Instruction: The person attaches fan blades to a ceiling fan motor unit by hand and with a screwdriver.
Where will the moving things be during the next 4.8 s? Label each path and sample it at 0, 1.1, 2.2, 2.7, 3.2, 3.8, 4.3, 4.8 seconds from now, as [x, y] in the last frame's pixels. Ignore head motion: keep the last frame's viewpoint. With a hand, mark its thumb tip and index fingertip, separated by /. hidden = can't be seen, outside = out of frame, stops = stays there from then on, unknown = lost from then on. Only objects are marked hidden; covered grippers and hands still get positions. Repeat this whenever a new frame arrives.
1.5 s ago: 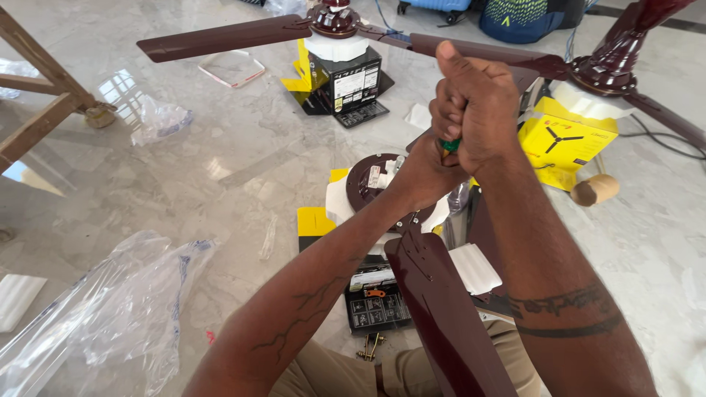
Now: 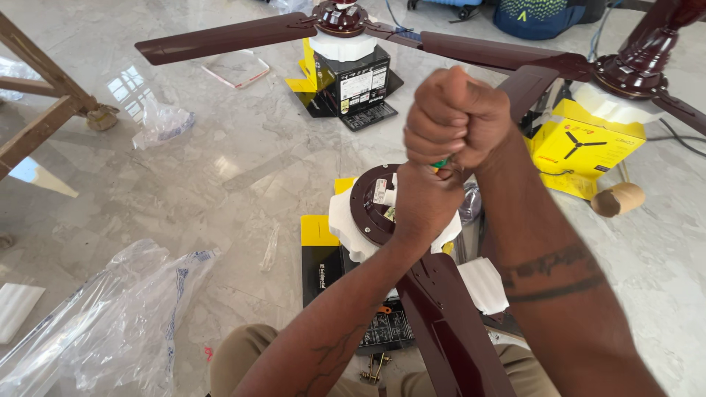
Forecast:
green-handled screwdriver: [440, 168] [438, 168] [610, 355] [610, 355] hidden hidden hidden [457, 312]
left hand: [464, 163]/[454, 162] [476, 187]/[460, 174] [353, 190]/[345, 188] [352, 190]/[342, 188] [349, 200]/[339, 200] [366, 222]/[355, 220] [376, 238]/[357, 229] [386, 315]/[388, 311]
right hand: [455, 84]/[471, 123] [456, 51]/[467, 106] [465, 340]/[487, 317] [512, 233]/[542, 233] [457, 210]/[483, 220] [444, 184]/[471, 183] [446, 174]/[462, 180] [511, 271]/[502, 279]

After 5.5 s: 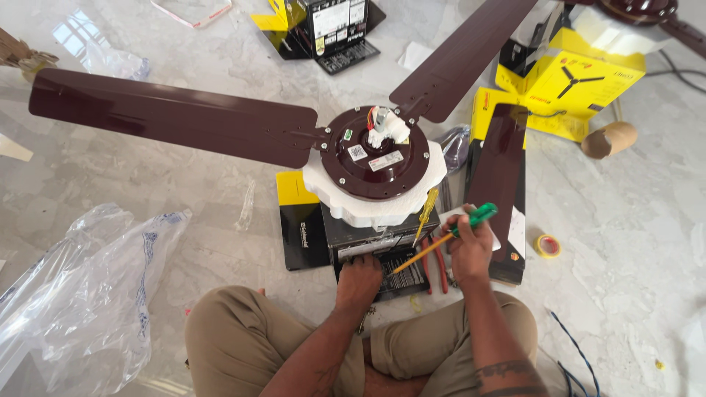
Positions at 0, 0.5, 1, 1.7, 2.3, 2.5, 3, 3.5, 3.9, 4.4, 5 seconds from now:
green-handled screwdriver: [443, 239] [429, 239] [429, 239] [417, 233] [417, 222] [418, 215] [418, 210] [417, 234] stops
small orange gasket: hidden hidden hidden hidden [396, 238] [396, 237] [393, 229] [396, 201] [401, 182] [399, 186] [397, 187]
left hand: [370, 272]/[369, 264] [370, 277]/[375, 264] [381, 272]/[378, 268] [384, 277]/[380, 272] [389, 240]/[391, 237] [389, 243]/[394, 232] [393, 235]/[395, 233] [382, 204]/[389, 211] [390, 204]/[378, 179] [390, 199]/[384, 186] [395, 200]/[386, 183]
right hand: [462, 214]/[464, 206] [425, 237]/[425, 225] [414, 248]/[426, 231] [410, 244]/[420, 232] [410, 237]/[398, 237] [411, 233]/[405, 224] [402, 234]/[394, 220] [409, 196]/[410, 197] [414, 172]/[416, 173] [412, 182]/[412, 181] [408, 202]/[423, 187]

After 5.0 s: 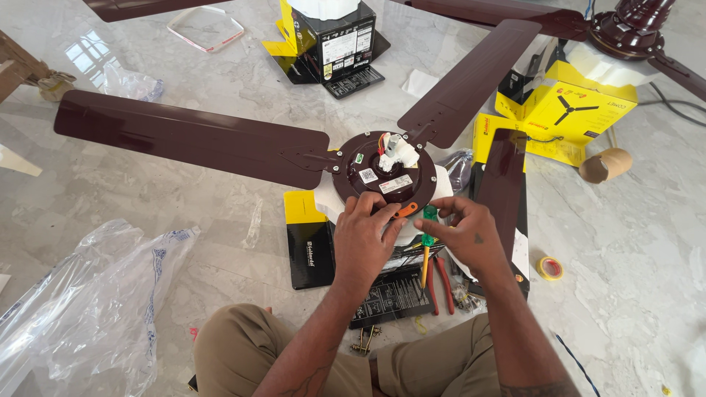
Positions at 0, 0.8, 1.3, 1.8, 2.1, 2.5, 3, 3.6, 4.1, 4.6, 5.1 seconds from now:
green-handled screwdriver: [427, 253] [436, 259] [532, 258] [443, 274] [430, 267] [429, 266] [428, 273] [432, 271] [426, 276] stops
single maroon fan blade: [503, 194] [503, 194] [503, 194] [503, 194] [503, 194] [503, 194] [506, 194] [503, 207] [592, 196] [533, 344] [425, 369]
white foam wrapping sheet: [474, 253] [474, 253] [474, 253] [474, 253] [472, 245] [522, 226] [610, 195] stops
left hand: [406, 223]/[397, 206] [405, 224]/[399, 207] [397, 228]/[390, 211] [427, 299]/[419, 297] [414, 290]/[403, 299] [415, 288]/[402, 295] [414, 293]/[405, 296] [406, 293]/[401, 290] [483, 277]/[489, 276] [426, 253]/[423, 283] [354, 275]/[364, 287]
right hand: [418, 225]/[432, 210] [439, 235]/[445, 227] [612, 241]/[596, 228] [489, 250]/[477, 249] [470, 259]/[497, 232] [532, 235]/[545, 241] [465, 255]/[520, 248] [494, 243]/[491, 248] [524, 248]/[516, 241] outside/[427, 391] outside/[457, 330]

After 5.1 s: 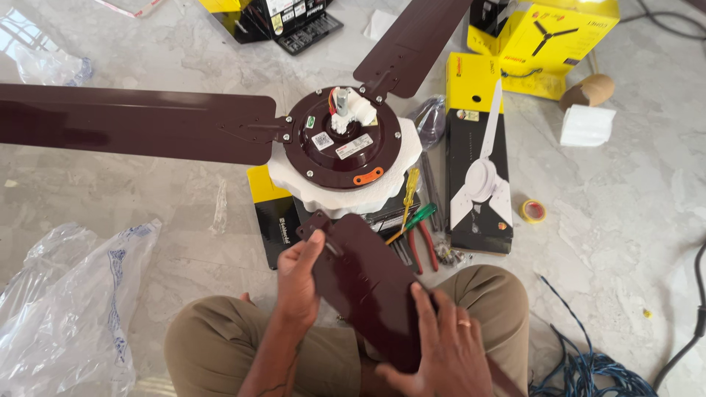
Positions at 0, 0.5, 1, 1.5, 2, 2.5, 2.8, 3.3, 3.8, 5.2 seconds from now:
single maroon fan blade: [397, 320] [390, 352] [387, 335] [388, 331] [401, 328] [424, 326] [419, 328] [429, 321] [421, 262] [409, 243]
small silver screw: hidden hidden hidden hidden hidden [374, 227] [370, 232] [378, 221] [383, 164] [349, 160]
left hand: [314, 239]/[326, 250] [282, 254]/[288, 266] [277, 255]/[283, 263] [292, 253]/[298, 256] [319, 257]/[329, 260] [365, 279]/[373, 261] [372, 285]/[380, 270] [383, 284]/[389, 260] [421, 293]/[439, 278] [417, 282]/[431, 264]
right hand: [387, 364]/[424, 279] [366, 249]/[365, 244] [346, 245]/[356, 247] [355, 247]/[363, 249] [386, 255]/[382, 239] [384, 237]/[386, 224] [372, 239]/[376, 224] [385, 225]/[384, 218] [388, 168]/[388, 158] [353, 161]/[353, 153]

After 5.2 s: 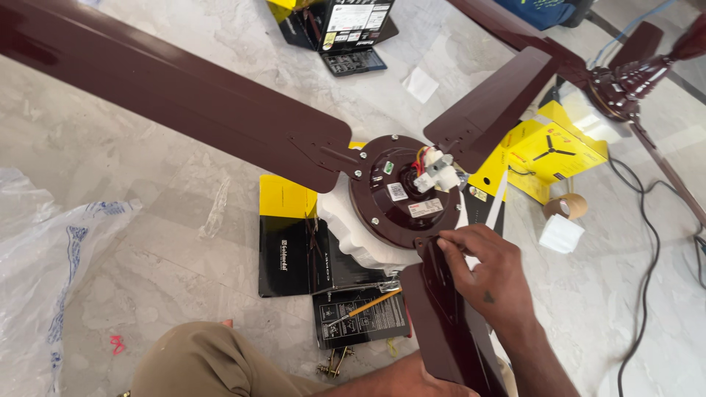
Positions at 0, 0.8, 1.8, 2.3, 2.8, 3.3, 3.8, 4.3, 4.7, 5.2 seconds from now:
single maroon fan blade: [458, 342] [459, 359] [475, 359] [467, 358] [466, 357] [465, 356] [465, 357] [464, 357] [461, 353] [465, 359]
small silver screw: [437, 238] [444, 242] [454, 246] [446, 246] [441, 247] stops
left hand: outside/[477, 374] outside/[472, 370] outside/[492, 368] outside/[478, 358] outside/[472, 353] outside/[475, 368] outside/[469, 364] outside/[471, 364] outside/[467, 351] outside/[478, 371]
right hand: [443, 242]/[445, 233] [450, 248]/[450, 238] [462, 256]/[458, 241] [453, 254]/[451, 242] [446, 254]/[443, 242] [451, 252]/[447, 241] [445, 252]/[449, 245] [443, 251]/[446, 241] [442, 253]/[445, 247] [442, 249]/[451, 246]

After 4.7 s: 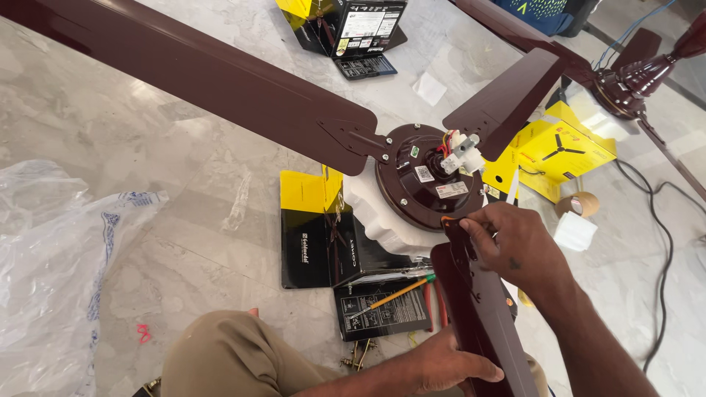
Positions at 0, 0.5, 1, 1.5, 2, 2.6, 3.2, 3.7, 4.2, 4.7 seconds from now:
left hand: [494, 370]/[491, 329] [499, 371]/[503, 347] [499, 368]/[497, 346] [501, 367]/[502, 353] [499, 367]/[496, 343] [501, 370]/[496, 338] [500, 372]/[495, 349] [500, 371]/[499, 348] [500, 370]/[494, 351] [500, 369]/[494, 331]

